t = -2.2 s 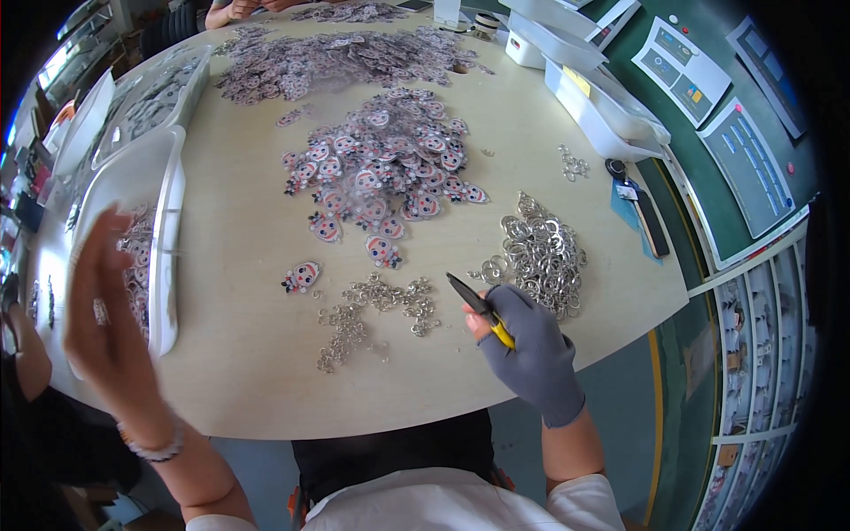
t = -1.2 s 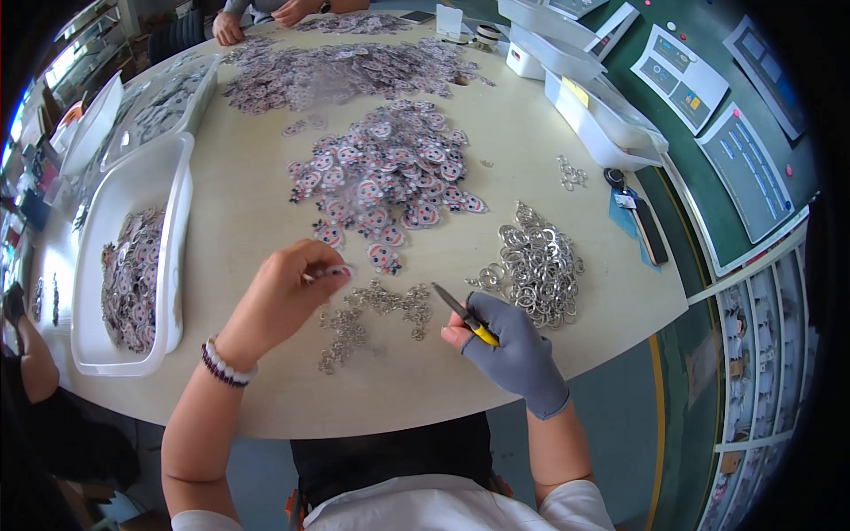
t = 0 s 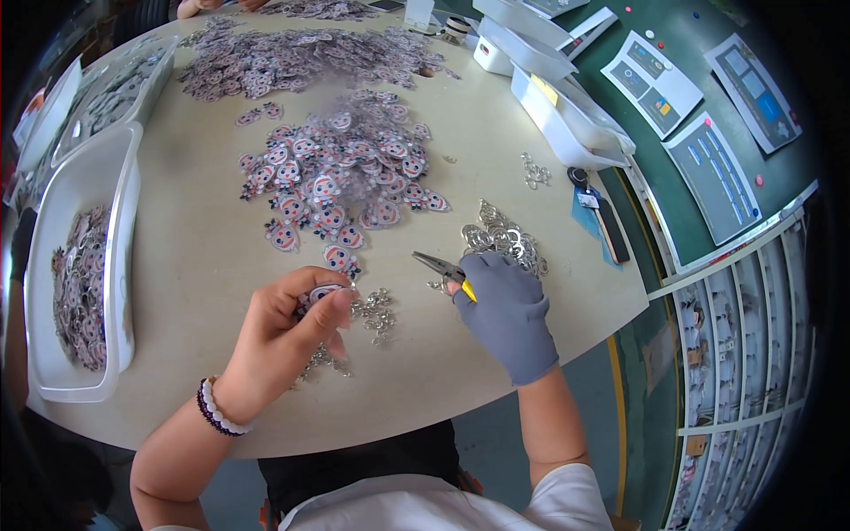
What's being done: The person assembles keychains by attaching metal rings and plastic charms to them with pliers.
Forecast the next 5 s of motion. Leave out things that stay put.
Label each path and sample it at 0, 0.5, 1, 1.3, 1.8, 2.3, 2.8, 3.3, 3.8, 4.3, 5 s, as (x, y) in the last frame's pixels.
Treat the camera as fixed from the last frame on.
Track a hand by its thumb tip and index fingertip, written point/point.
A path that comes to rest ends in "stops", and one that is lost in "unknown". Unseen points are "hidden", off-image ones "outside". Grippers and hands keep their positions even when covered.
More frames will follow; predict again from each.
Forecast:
yellow-handled pliers: (453, 273) (505, 290) (484, 327) (481, 329) (468, 355) (457, 343) (428, 364) (428, 371) (455, 330) (377, 309) (376, 306)
pink cartoon plastic charm: (320, 297) (369, 343) hidden hidden hidden hidden hidden hidden (292, 306) hidden hidden
pink cartoon plastic charm: (282, 236) (282, 236) (282, 236) (282, 236) (282, 236) (282, 236) (282, 236) (282, 236) (282, 236) (282, 236) (268, 254)
metal key ring with chain: hidden (462, 309) (421, 346) (418, 348) (413, 351) (408, 354) (383, 343) (355, 331) (323, 315) hidden hidden
small metal jump ring: (352, 288) (395, 342) (410, 359) (411, 360) (406, 352) (397, 346) (389, 341) (384, 338) hidden hidden hidden
left hand: (344, 294)/(353, 300) (382, 351)/(387, 347) (387, 380)/(400, 360) (389, 378)/(398, 365) (373, 370)/(395, 348) (372, 374)/(394, 347) (363, 358)/(379, 335) (358, 360)/(375, 344) (247, 316)/(263, 280) (218, 253)/(219, 205) (268, 257)/(255, 227)
right hand: (457, 285)/(473, 271) (473, 310)/(473, 300) (437, 350)/(436, 339) (435, 352)/(435, 341) (427, 364)/(442, 336) (413, 363)/(419, 350) (429, 384)/(426, 330) (407, 385)/(420, 362) (436, 342)/(446, 323) (381, 328)/(393, 309) (393, 325)/(394, 304)

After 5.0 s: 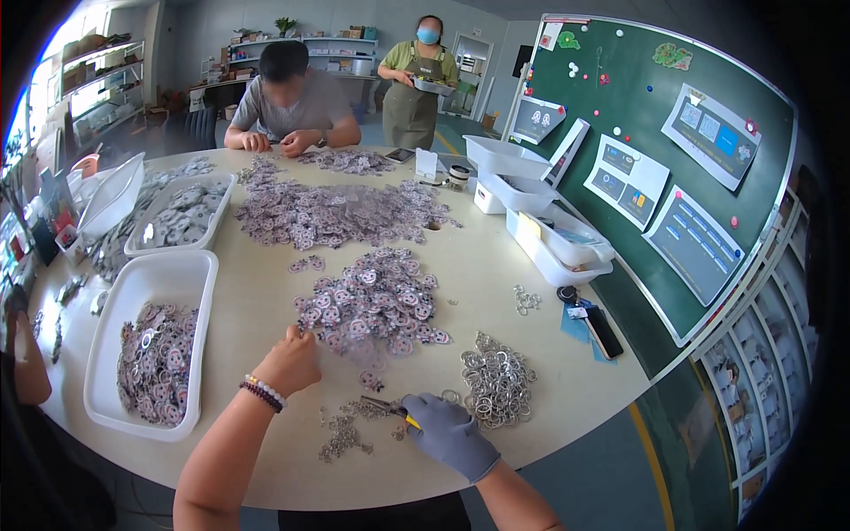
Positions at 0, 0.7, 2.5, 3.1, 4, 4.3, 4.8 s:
yellow-handled pliers: (397, 410) (407, 400) (398, 377) (447, 391) (443, 397) (430, 403) (440, 412)
pink cartoon plastic charm: (318, 367) (308, 378) (359, 395) (357, 390) hidden hidden hidden
metal key ring with chain: hidden hidden hidden hidden (415, 405) (401, 411) (391, 414)
small metal jump ring: hidden hidden hidden hidden (400, 418) (400, 421) (389, 402)
left hand: (314, 371)/(305, 348) (306, 375)/(313, 363) (361, 400)/(366, 392) (357, 382)/(365, 385) (390, 425)/(395, 422) (391, 428)/(393, 424) (383, 421)/(387, 412)
right hand: (410, 424)/(411, 409) (413, 412)/(419, 399) (386, 394)/(389, 397) (446, 401)/(460, 387) (426, 407)/(431, 404) (413, 413)/(420, 405) (427, 420)/(432, 411)

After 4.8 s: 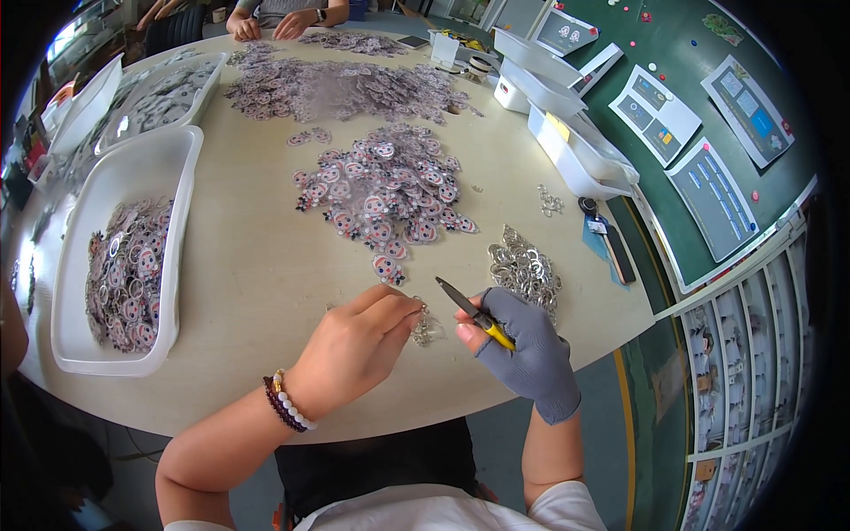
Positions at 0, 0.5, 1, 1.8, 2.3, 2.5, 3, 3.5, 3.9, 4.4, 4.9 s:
yellow-handled pliers: (479, 317) (447, 320) (443, 326) (479, 312) (422, 288) (396, 290) (402, 297) (448, 277) (470, 248) (463, 258) (461, 291)
pink cartoon plastic charm: (388, 269) (388, 269) (388, 269) (388, 269) (388, 269) (388, 269) (390, 265) (393, 260) (431, 266) (427, 286) (426, 319)
small metal jump ring: (420, 303) (409, 299) (402, 294) hidden hidden hidden hidden hidden hidden hidden hidden
left hand: (412, 327)/(416, 316) (398, 319)/(404, 299) (394, 321)/(400, 304) (377, 322)/(403, 300) (158, 232)/(157, 183) (322, 256)/(322, 241) (390, 279)/(348, 265) (399, 264)/(383, 253) (428, 281)/(428, 257) (417, 303)/(437, 281) (435, 328)/(445, 321)
right hand: (464, 326)/(469, 316) (443, 338)/(451, 309) (434, 334)/(449, 326) (464, 319)/(472, 316) (433, 296)/(439, 288) (416, 288)/(414, 285) (426, 296)/(421, 288) (447, 291)/(458, 280) (453, 269)/(451, 269) (445, 281)/(440, 280) (448, 318)/(454, 307)

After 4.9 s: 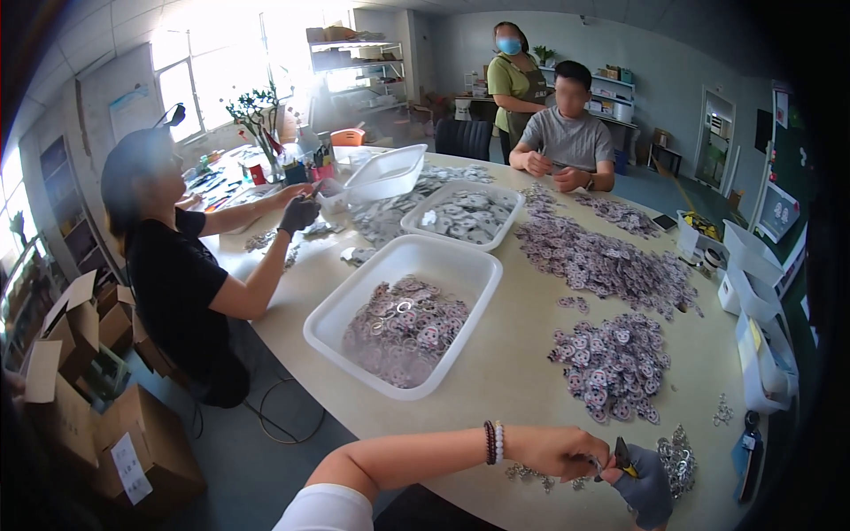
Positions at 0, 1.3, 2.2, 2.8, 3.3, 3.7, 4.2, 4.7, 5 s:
yellow-handled pliers: (623, 459) (623, 485) (634, 461) (640, 466) (628, 462) (630, 454) (636, 443) (661, 419) (653, 421)
pink cartoon plastic charm: (592, 463) (584, 435) hidden hidden hidden hidden hidden hidden (585, 414)
small metal jump ring: hidden (590, 443) (591, 471) (593, 471) hidden hidden hidden hidden hidden
left hand: (593, 475)/(601, 473) (579, 444)/(583, 443) (577, 477)/(582, 472) (579, 475)/(583, 470) (583, 467)/(597, 458) (579, 461)/(601, 445) (596, 451)/(606, 436) (595, 429)/(602, 420) (589, 414)/(593, 415)
right hand: (603, 474)/(611, 469) (618, 494)/(627, 486) (610, 474)/(607, 472) (615, 480)/(614, 478) (600, 475)/(608, 470) (609, 462)/(623, 456) (619, 442)/(625, 445) (666, 427)/(659, 406) (635, 446)/(643, 415)

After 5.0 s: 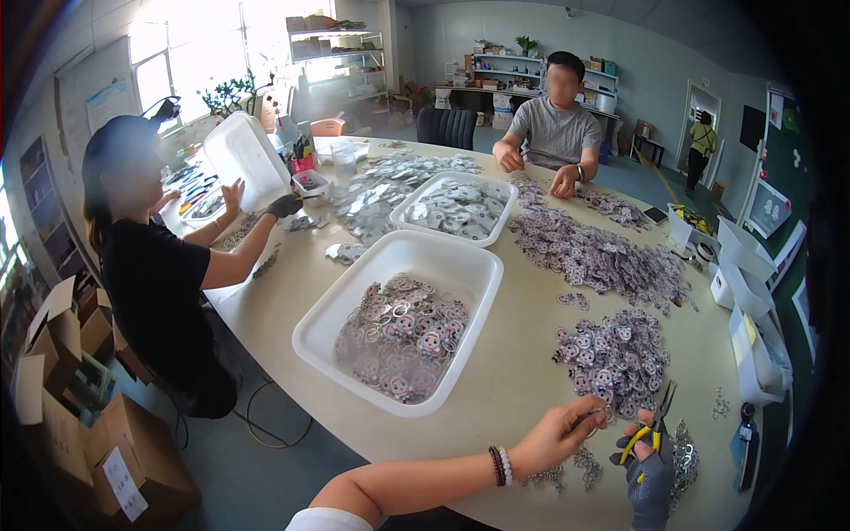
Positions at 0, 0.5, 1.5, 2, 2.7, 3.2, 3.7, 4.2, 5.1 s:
yellow-handled pliers: (659, 419) (631, 431) (598, 438) (609, 440) (596, 441) (547, 439) (606, 441) (572, 463) (625, 435)
left hand: (598, 417)/(602, 416) (589, 415)/(595, 408) (573, 424)/(584, 413) (576, 428)/(590, 416) (420, 315)/(437, 282) (545, 379)/(559, 351) (548, 381)/(566, 366) (552, 370)/(557, 363) (579, 442)/(582, 440)
right hand: (643, 445)/(648, 413) (622, 442)/(629, 419) (591, 453)/(607, 441) (602, 454)/(620, 433) (596, 449)/(602, 440) (562, 450)/(565, 438) (600, 453)/(609, 442) (581, 471)/(587, 459) (607, 443)/(607, 437)

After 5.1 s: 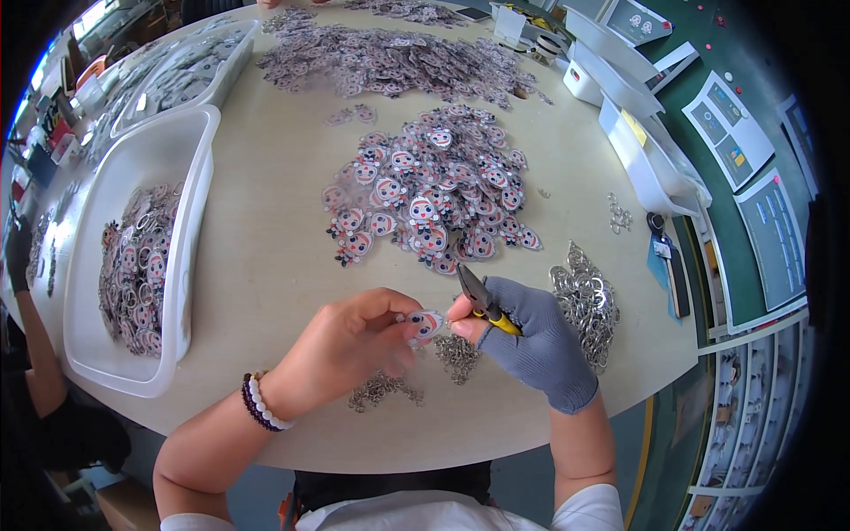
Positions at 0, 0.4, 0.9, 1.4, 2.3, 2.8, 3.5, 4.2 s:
yellow-handled pliers: (485, 301) (477, 314) (426, 315) (554, 288) (536, 292) (533, 310) (485, 331) (466, 360)
pink cartoon plastic charm: (421, 324) (421, 335) (406, 326) (391, 317) hidden hidden hidden hidden
metal key ring with chain: hidden hidden hidden hidden (477, 326) (486, 341) (437, 336) hidden
small metal jump ring: (448, 323) (445, 334) (426, 322) (408, 309) hidden hidden hidden (422, 331)
left hand: (411, 330)/(419, 320) (409, 345)/(423, 329) (391, 334)/(400, 323) (399, 319)/(409, 320) (415, 364)/(432, 345) (404, 365)/(432, 338) (405, 345)/(421, 324) (384, 360)/(419, 328)
right hand: (457, 323)/(455, 310) (452, 337)/(454, 312) (417, 326)/(433, 299) (556, 305)/(567, 291) (506, 316)/(491, 311) (500, 333)/(498, 325) (447, 335)/(451, 327) (472, 381)/(477, 327)

